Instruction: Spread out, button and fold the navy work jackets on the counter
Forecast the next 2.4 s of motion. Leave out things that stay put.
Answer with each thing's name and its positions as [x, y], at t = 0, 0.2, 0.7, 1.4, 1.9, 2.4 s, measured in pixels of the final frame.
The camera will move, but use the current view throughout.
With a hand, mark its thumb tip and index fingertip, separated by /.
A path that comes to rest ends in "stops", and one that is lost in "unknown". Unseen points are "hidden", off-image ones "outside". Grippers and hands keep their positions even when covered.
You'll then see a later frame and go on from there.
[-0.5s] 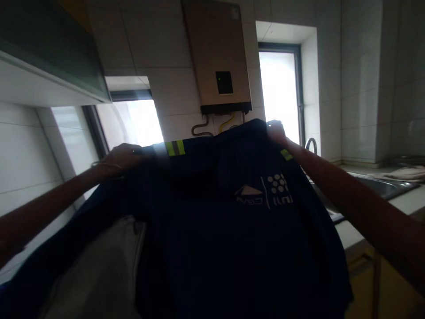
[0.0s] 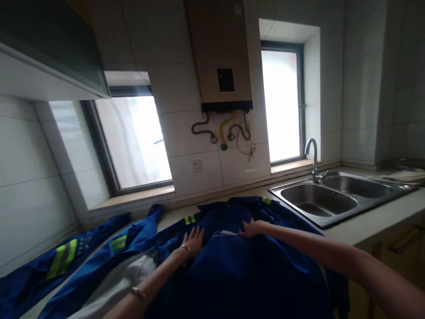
navy work jacket with reflective stripes: [239, 261] [237, 259] [229, 251] [226, 253] [224, 256] [236, 256]
left hand: [207, 244]/[203, 229] [212, 250]/[209, 236] [208, 234]/[208, 224] [169, 238]/[167, 229] unknown

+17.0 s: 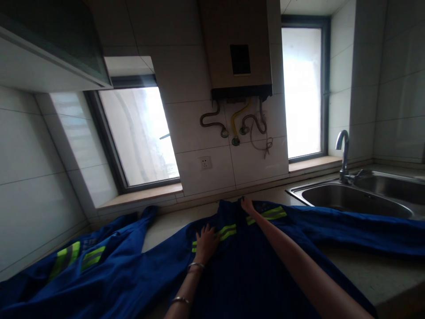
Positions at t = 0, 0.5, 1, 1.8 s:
navy work jacket with reflective stripes: [244, 261] [249, 270] [250, 283] [245, 265]
left hand: [218, 233]/[216, 227] [244, 254]/[239, 240] [221, 250]/[219, 239] [195, 234]/[193, 225]

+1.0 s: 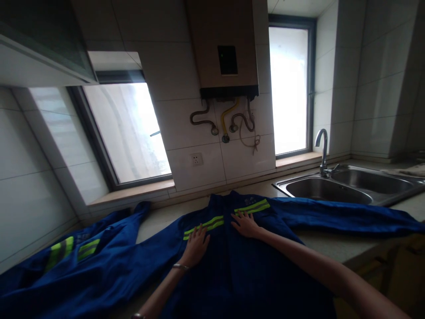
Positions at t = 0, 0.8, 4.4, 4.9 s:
navy work jacket with reflective stripes: [232, 261] [231, 249] [232, 258] [232, 258]
left hand: [208, 237]/[207, 228] [186, 225]/[184, 217] unknown
right hand: [231, 223]/[231, 215] [210, 196]/[212, 190] [209, 229]/[213, 219] [210, 229]/[213, 219]

